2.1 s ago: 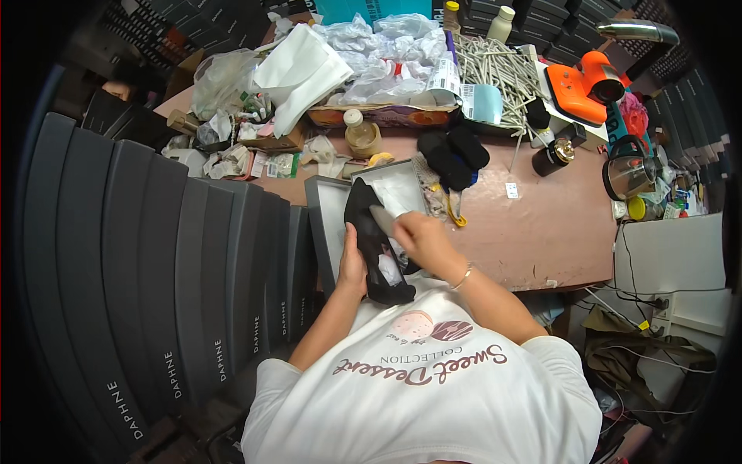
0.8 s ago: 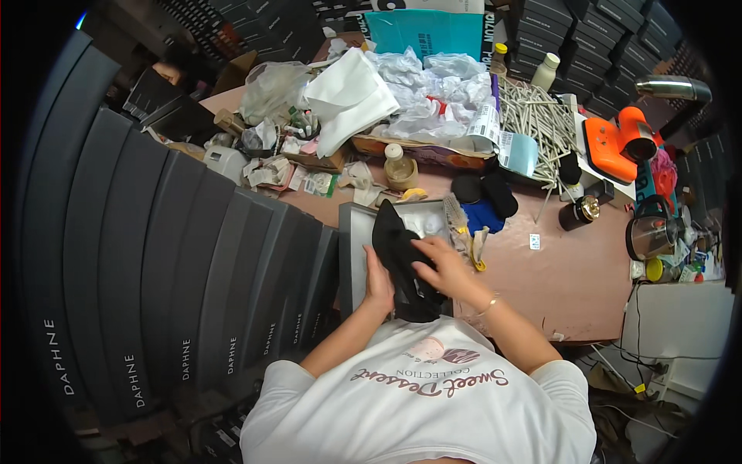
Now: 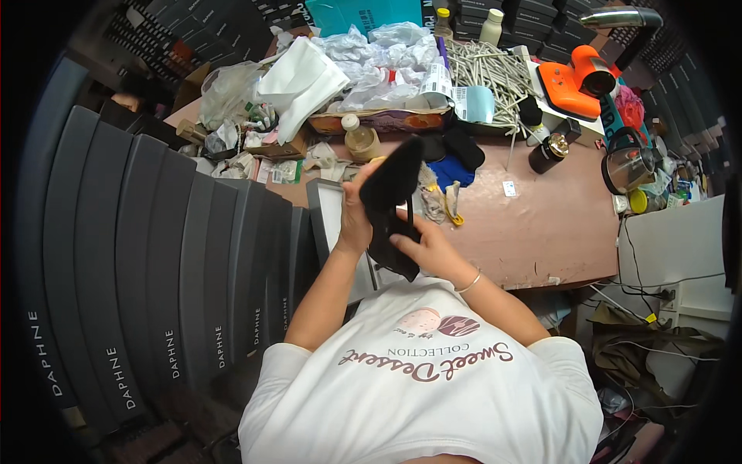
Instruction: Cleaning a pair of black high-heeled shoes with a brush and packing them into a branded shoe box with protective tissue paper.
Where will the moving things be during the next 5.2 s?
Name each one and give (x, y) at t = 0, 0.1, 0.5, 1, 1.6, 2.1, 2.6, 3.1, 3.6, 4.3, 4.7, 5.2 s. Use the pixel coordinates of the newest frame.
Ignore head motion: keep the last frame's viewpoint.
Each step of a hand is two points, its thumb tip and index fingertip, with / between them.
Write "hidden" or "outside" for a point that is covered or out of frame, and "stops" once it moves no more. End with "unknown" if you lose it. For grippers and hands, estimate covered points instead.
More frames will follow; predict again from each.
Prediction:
black high-heeled shoe: (391, 209) (406, 202) (358, 242) (402, 239) (334, 217) (347, 210) (384, 230) (373, 261) (377, 257) (384, 254) (374, 255) (384, 257)
black oval sponge: (401, 235) (413, 231) (394, 235) (399, 239) (405, 244) (496, 218) stops
white cardboard shoe insert: hidden hidden (402, 207) (402, 207) (402, 207) (402, 207) (402, 207) (397, 213) (367, 244) (372, 232) (364, 238) (376, 226)
crumpled tissue wad: (403, 188) (403, 188) (403, 188) (403, 188) (403, 188) (403, 188) (403, 188) (403, 188) (403, 188) (403, 188) (401, 188) (371, 231)
left hand: (342, 184)/(386, 169) (371, 196)/(381, 158) (367, 234)/(381, 218) (376, 211)/(381, 206) (328, 201)/(339, 187) (375, 202)/(396, 200) (350, 251)/(369, 256) (341, 242)/(383, 239) (348, 238)/(378, 234) (362, 229)/(386, 231) (361, 244)/(387, 244) (376, 241)/(394, 242)
right hand: (403, 242)/(397, 217) (411, 233)/(405, 213) (398, 247)/(386, 221) (395, 259)/(387, 249) (421, 265)/(403, 248) (443, 245)/(437, 208) (402, 303)/(402, 285) (404, 215)/(403, 209) (388, 261)/(377, 254) (382, 240)/(376, 228) (399, 210)/(386, 186) (383, 244)/(378, 231)

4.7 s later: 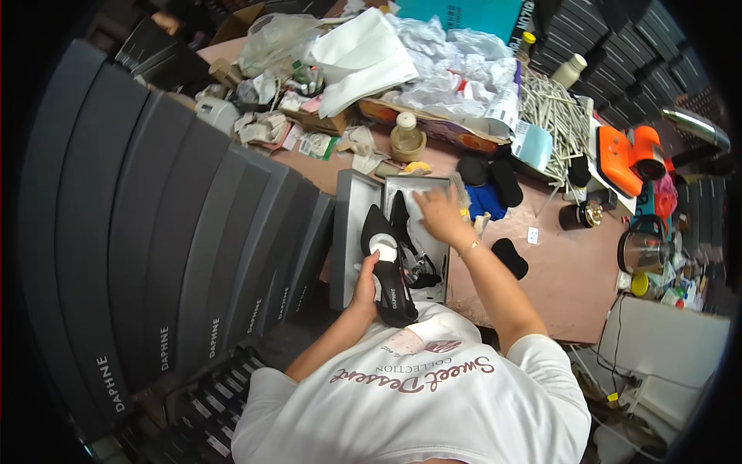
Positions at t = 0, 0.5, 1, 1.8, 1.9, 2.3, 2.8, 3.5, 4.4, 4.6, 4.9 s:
black high-heeled shoe: (386, 264) (397, 270) (412, 252) (415, 239) (417, 240) (422, 253) (406, 250) (382, 268) (461, 250) (433, 265) (433, 263)
yellow brush: (466, 213) (466, 213) (472, 232) (479, 215) (493, 211) (545, 203) (509, 205) (462, 236) (493, 206) (470, 226) (491, 265)
white cardboard shoe insert: (383, 247) (401, 242) (423, 237) hidden hidden hidden hidden hidden hidden hidden hidden
crumpled tissue wad: (431, 202) (392, 243) (422, 229) (428, 226) (430, 227) (427, 231) (422, 236) hidden hidden hidden hidden
left hand: (377, 250)/(402, 256) (394, 253)/(410, 257) (415, 251)/(427, 258) (433, 263)/(403, 218) (432, 263)/(404, 217) (422, 268)/(415, 225) (410, 262)/(426, 258) (402, 241)/(414, 255) (381, 264)/(367, 227) (429, 297)/(440, 238) (421, 283)/(428, 260)
right hand: (421, 222)/(415, 194) (398, 257)/(399, 243) (469, 224)/(473, 209) (483, 215)/(485, 190) (492, 214)/(497, 190) (531, 219)/(534, 192) (508, 224)/(521, 197) (473, 254)/(472, 229) (467, 218)/(460, 223) (448, 232)/(439, 230) (492, 289)/(507, 277)

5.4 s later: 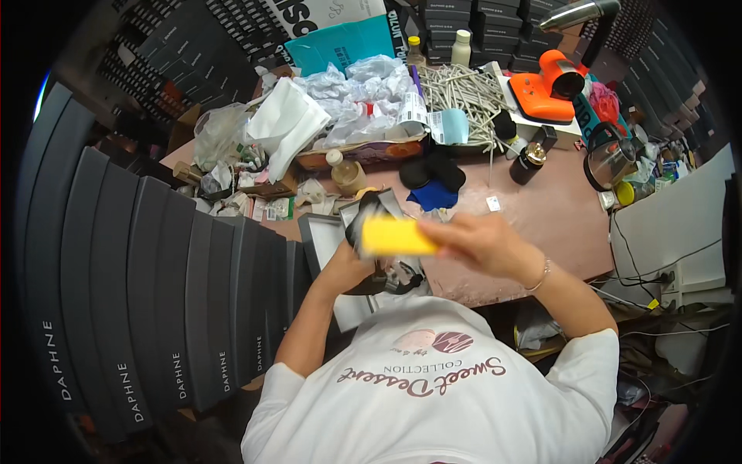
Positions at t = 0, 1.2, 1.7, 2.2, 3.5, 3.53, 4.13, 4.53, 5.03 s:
black high-heeled shoe: (369, 230) (350, 235) (358, 239) (365, 229) (363, 238) (363, 238) (375, 256) (362, 241) (353, 238)
yellow brush: (423, 237) (476, 256) (418, 284) (448, 268) (467, 268) stops
black oval sponge: (484, 231) (484, 231) (484, 231) (484, 231) (398, 186) (397, 209) (367, 230) (387, 280) (477, 215)
left hand: (387, 257)/(385, 239) (316, 191)/(333, 204) (330, 201)/(348, 215) (326, 184)/(350, 197) (335, 221)/(365, 218) (335, 220)/(365, 218) (348, 225)/(375, 223) (341, 215)/(369, 216) (333, 217)/(361, 222)
right hand: (454, 215)/(441, 186) (482, 274)/(482, 254) (427, 306)/(417, 278) (415, 276)/(406, 255) (403, 202)/(400, 178) (403, 223)/(397, 198) (372, 247)/(378, 240) (388, 283)/(390, 275) (471, 228)/(477, 215)

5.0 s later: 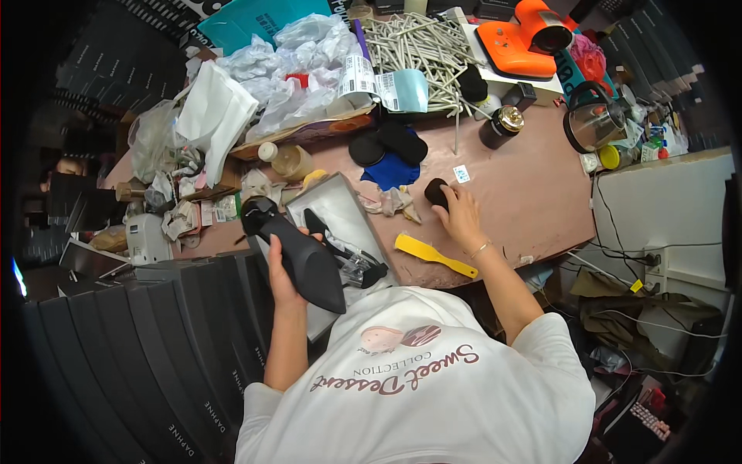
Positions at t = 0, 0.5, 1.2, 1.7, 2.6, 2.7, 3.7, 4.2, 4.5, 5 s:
black high-heeled shoe: (298, 255) (337, 276) (339, 275) (321, 269) (326, 271) (324, 274) (342, 288) stops
black oval sponge: (439, 194) (452, 207) stops
tan crepe rubber eraser: (412, 212) (429, 220) (376, 248) (262, 148) (367, 158) (323, 125) (342, 322) (323, 308) (339, 329) (333, 318)
clear plastic bottle with white cap: (284, 160) (284, 160) (284, 160) (280, 164) (333, 141) (302, 146) (274, 166) stops
left hand: (271, 237)/(303, 234) (307, 253)/(339, 252) (317, 252)/(346, 253) (300, 256)/(327, 250) (309, 257)/(332, 253) (305, 259)/(329, 257) (317, 275)/(343, 271) stops
right hand: (433, 210)/(439, 194) (432, 224)/(428, 207) (377, 252)/(371, 240) (280, 157)/(270, 146) (373, 133)/(376, 127) (320, 133)/(326, 116) (355, 320)/(351, 315) (346, 318)/(345, 313) (351, 327)/(349, 321) (349, 326)/(347, 320)

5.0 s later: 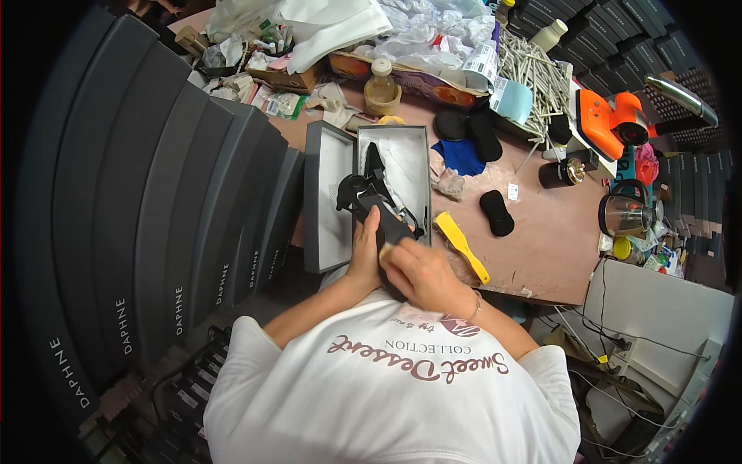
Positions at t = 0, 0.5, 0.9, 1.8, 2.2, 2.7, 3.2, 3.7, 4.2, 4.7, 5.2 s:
black high-heeled shoe: (384, 226) (383, 225) (386, 223) (386, 225) (389, 227) (389, 226) (390, 225) (397, 223) (391, 219) (390, 196) (391, 179)
black oval sponge: (496, 213) (496, 213) (496, 213) (496, 213) (496, 213) (496, 213) (496, 213) (496, 213) (496, 213) (492, 200) (430, 220)
tan crepe rubber eraser: (387, 249) (386, 237) (386, 254) (393, 241) (388, 268) (387, 265) (387, 254) (442, 212) (382, 277) (474, 203) (474, 203)
left hand: (369, 205)/(394, 216) (371, 204)/(396, 216) (371, 201)/(395, 213) (372, 201)/(397, 213) (373, 202)/(398, 214) (374, 202)/(399, 214) (376, 202)/(401, 212) (382, 193)/(412, 208) (377, 193)/(407, 211) (375, 156)/(406, 172) (374, 140)/(403, 159)
right hand: (387, 267)/(389, 260) (389, 265)/(391, 257) (388, 264)/(392, 258) (394, 265)/(395, 254) (392, 277)/(392, 268) (392, 272)/(393, 264) (390, 271)/(392, 262) (442, 224)/(445, 215) (401, 278)/(395, 272) (480, 206)/(498, 186) (433, 236)/(444, 211)

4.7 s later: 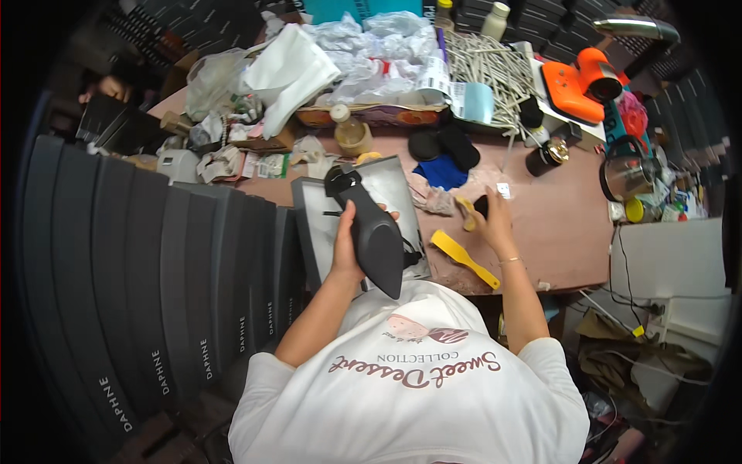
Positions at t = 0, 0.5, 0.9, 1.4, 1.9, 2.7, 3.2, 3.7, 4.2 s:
black high-heeled shoe: (371, 232) (370, 217) (357, 207) (352, 203) (361, 217) (358, 229) (391, 243) (446, 251) (463, 234)
yellow brush: (464, 258) (464, 258) (464, 258) (464, 258) (464, 258) (456, 199) (489, 187) (534, 217) (545, 218)
black oval sponge: (482, 206) (403, 248) (429, 139) (370, 240) (477, 196) (485, 197) stops
left hand: (347, 200)/(381, 206) (345, 185)/(378, 195) (335, 177)/(369, 185) (321, 176)/(355, 177) (334, 188)/(366, 191) (331, 206)/(369, 205) (383, 234)/(401, 219) (451, 239)/(458, 239) (479, 247)/(500, 229)
right hand: (474, 214)/(486, 190) (419, 258)/(421, 234) (429, 153)/(429, 138) (391, 248)/(374, 231) (466, 227)/(477, 201) (419, 254)/(410, 231) (480, 213)/(476, 186) (533, 233)/(522, 212) (539, 224)/(526, 208)

